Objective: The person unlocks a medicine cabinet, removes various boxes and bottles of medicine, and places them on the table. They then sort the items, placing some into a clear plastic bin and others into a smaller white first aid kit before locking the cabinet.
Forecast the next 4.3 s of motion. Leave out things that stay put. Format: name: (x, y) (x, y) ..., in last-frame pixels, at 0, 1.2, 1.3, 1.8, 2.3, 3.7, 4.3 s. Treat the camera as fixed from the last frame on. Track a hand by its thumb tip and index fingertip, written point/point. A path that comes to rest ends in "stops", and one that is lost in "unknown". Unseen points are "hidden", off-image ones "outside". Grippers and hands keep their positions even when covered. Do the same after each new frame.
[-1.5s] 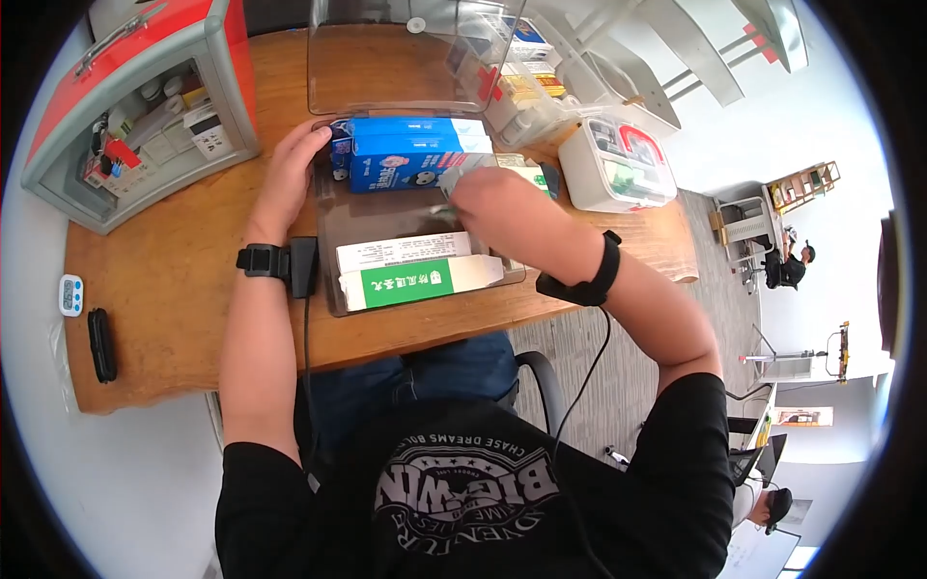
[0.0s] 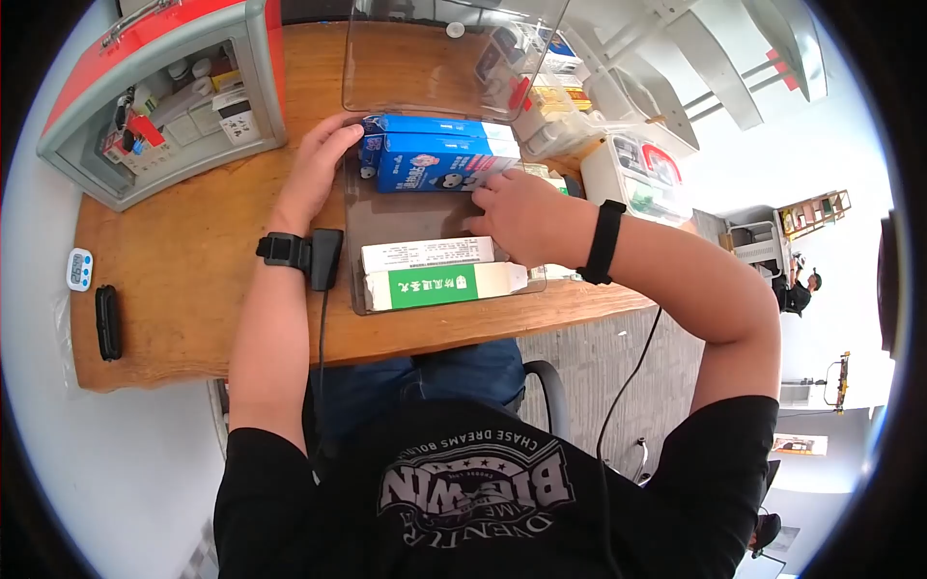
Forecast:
pair of blue medicine boxes: (439, 153) (439, 153) (439, 153) (439, 153) (439, 153) (439, 153) (439, 183)
pair of cream and green medicine boxes: (439, 274) (439, 274) (439, 274) (433, 261) (433, 256) (639, 258) (657, 264)
right hand: (510, 249)/(485, 228) (617, 257)/(630, 244) (616, 253)/(630, 232) (453, 282)/(433, 229) (452, 282)/(426, 208) (612, 265)/(640, 207) (473, 201)/(452, 138)

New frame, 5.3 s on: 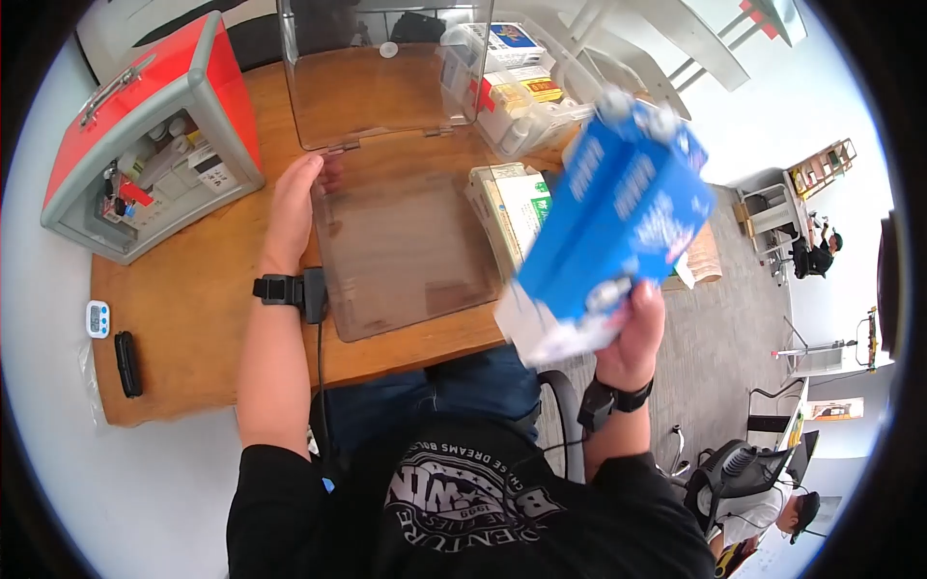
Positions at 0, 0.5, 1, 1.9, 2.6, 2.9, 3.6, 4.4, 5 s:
pair of blue medicine boxes: (608, 224) (456, 221) (398, 210) (398, 170) stops
pair of cream and green medicine boxes: (514, 210) (514, 210) (514, 210) (519, 220) (525, 222) (524, 222) (496, 188) (389, 223) (403, 223)
right hand: (657, 292)/(613, 250) (463, 229)/(492, 154) (428, 228)/(387, 166) (527, 221)/(558, 228) (539, 217)/(539, 219) (539, 224)/(530, 206) (535, 217)/(562, 124) (459, 210)/(402, 173) (448, 234)/(419, 183)

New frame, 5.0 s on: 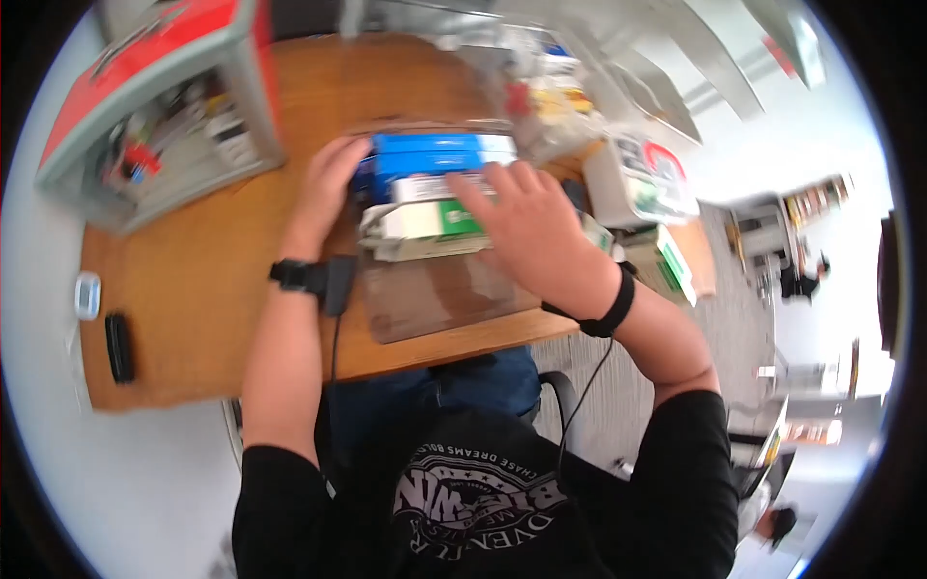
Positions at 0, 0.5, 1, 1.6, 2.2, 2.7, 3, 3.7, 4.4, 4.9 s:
pair of cream and green medicine boxes: (662, 263) (660, 261) (674, 280) (453, 265) (461, 285) stops
pair of cream and green medicine boxes: (435, 217) (453, 209) stops
bunch of green-white sachets and white thermometer: (597, 236) (597, 236) (597, 236) (597, 236) (597, 236) (578, 265) (601, 259) (489, 244) (421, 268) (505, 219)
right hand: (485, 233)/(464, 178) (666, 281)/(694, 244) (683, 300)/(696, 283) (495, 294)/(477, 231) (600, 273)/(635, 250) (568, 287)/(577, 260) (598, 270)/(603, 258) (509, 254)/(511, 227) (436, 285)/(434, 265) (506, 227)/(513, 203)

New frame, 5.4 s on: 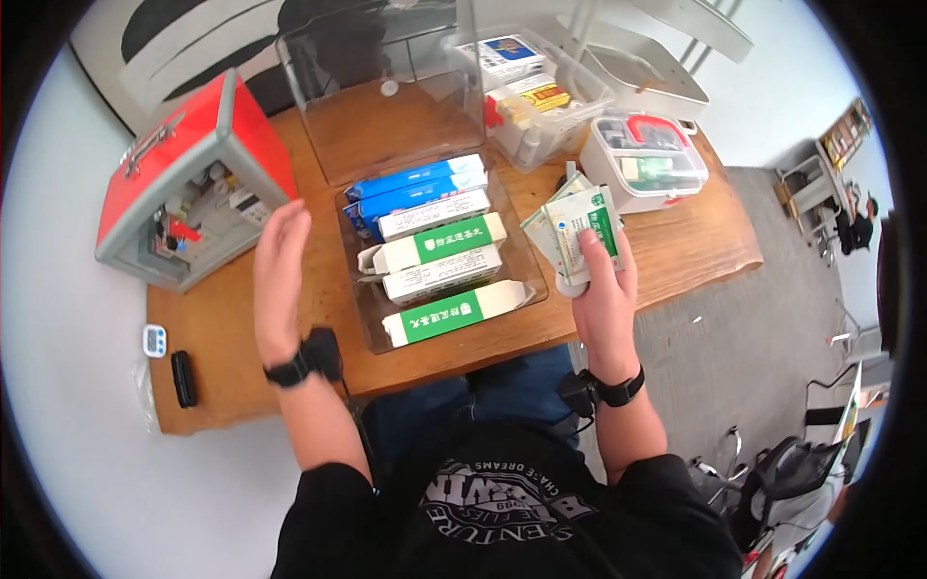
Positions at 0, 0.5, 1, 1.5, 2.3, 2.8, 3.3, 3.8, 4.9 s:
smoky transparent plastic case with hinged lid: (437, 253) (437, 253) (437, 253) (437, 253) (437, 253) (437, 253) (437, 253) (437, 253) (404, 206)
bunch of green-white sachets and white thermometer: (577, 232) (526, 222) (514, 255) (397, 285) (369, 303) (350, 316) (333, 307) hidden hidden
small dark grey device: (569, 193) (569, 193) (569, 193) (569, 193) (561, 205) (576, 228) (406, 239) (366, 262) hidden
left hand: (303, 217)/(304, 203) (450, 314)/(405, 255) (429, 292)/(402, 242) (367, 277)/(353, 247) (388, 287)/(372, 274) (392, 292)/(379, 275) (366, 292)/(333, 261) (378, 296)/(336, 264) (435, 303)/(421, 220)
right hand: (589, 234)/(585, 210) (499, 216)/(484, 195) (479, 232)/(473, 219) (374, 256)/(372, 222) (555, 244)/(560, 221) (576, 248)/(591, 224) (420, 282)/(408, 222) (554, 314)/(563, 228) (464, 275)/(482, 209)

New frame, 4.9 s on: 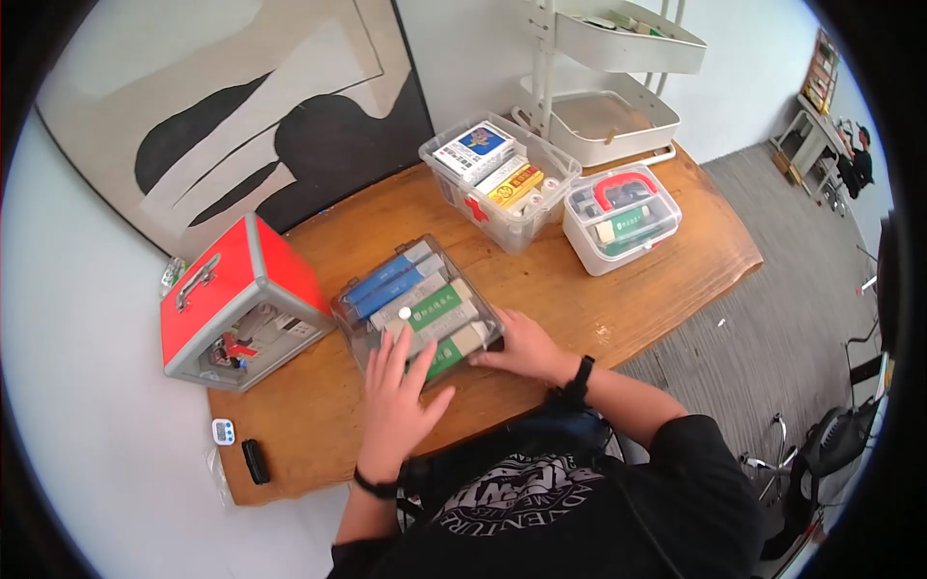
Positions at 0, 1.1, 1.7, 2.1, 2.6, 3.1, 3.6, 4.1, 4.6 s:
smoky transparent plastic case with hinged lid: (417, 316) (371, 217) stops
clear plastic bin with red latches: (500, 179) (488, 222) (474, 342) (441, 354) (453, 341) (454, 342) stops
white medicine box with blue flower panel: (475, 148) (475, 148) (475, 148) (475, 148) (409, 306) (405, 326) (485, 209) (402, 306) (402, 306)
narrow yellow and red ointment box: (516, 185) (516, 185) (516, 185) (516, 185) (516, 185) (516, 185) (516, 185) (516, 185) (465, 373)
left hand: (450, 391)/(428, 337) (391, 257)/(387, 207) (347, 293)/(375, 281) (353, 366)/(346, 337) (355, 337)/(356, 303) (359, 331)/(369, 301) stops
right hand: (474, 361)/(480, 304) (460, 298)/(463, 290) (472, 470)/(459, 439) (452, 418)/(430, 404) (416, 341)/(372, 295) (448, 334)/(385, 303) (500, 232)/(498, 168) (457, 345)/(414, 284) (479, 373)/(448, 350)

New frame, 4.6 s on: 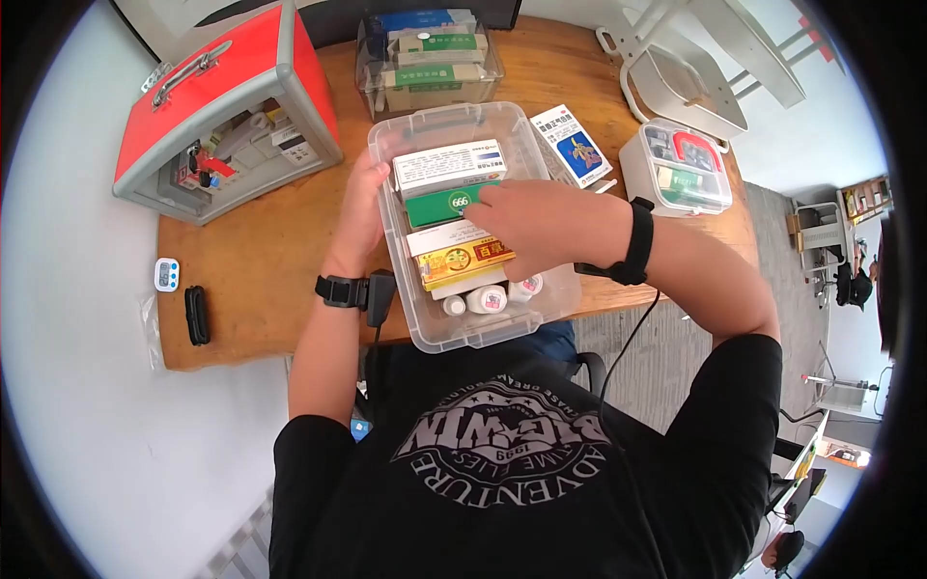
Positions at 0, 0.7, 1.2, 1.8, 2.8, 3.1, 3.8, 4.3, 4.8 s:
clear plastic bin with red latches: (472, 226) (473, 227) (471, 225) (472, 224) (475, 231) (473, 233) (472, 233) (475, 234) (476, 254)
narrow yellow and red ointment box: (466, 259) (443, 169) (435, 173) (439, 180) (621, 120) (647, 159) (610, 230) (610, 230) hidden
white medicine box with small print: (449, 165) (449, 165) (418, 158) (417, 165) (581, 128) stops
green 999 box together with a white and blue box: (452, 213) (452, 213) (452, 213) (452, 213) (452, 213) (452, 213) (452, 213) (451, 218) (495, 183)
left hand: (383, 164)/(401, 137) (384, 162)/(408, 138) (382, 163)/(404, 136) (381, 164)/(401, 136) (388, 162)/(413, 140) (387, 162)/(410, 138) (387, 163)/(412, 139) (386, 166)/(410, 139) (399, 162)/(425, 142)
right hand: (516, 262)/(487, 224) (505, 196)/(488, 169) (487, 190)/(466, 164) (489, 188)/(455, 160) (612, 154)/(616, 152) (621, 193)/(633, 156) (578, 219)/(590, 177) (506, 231)/(464, 187) (546, 221)/(519, 109)

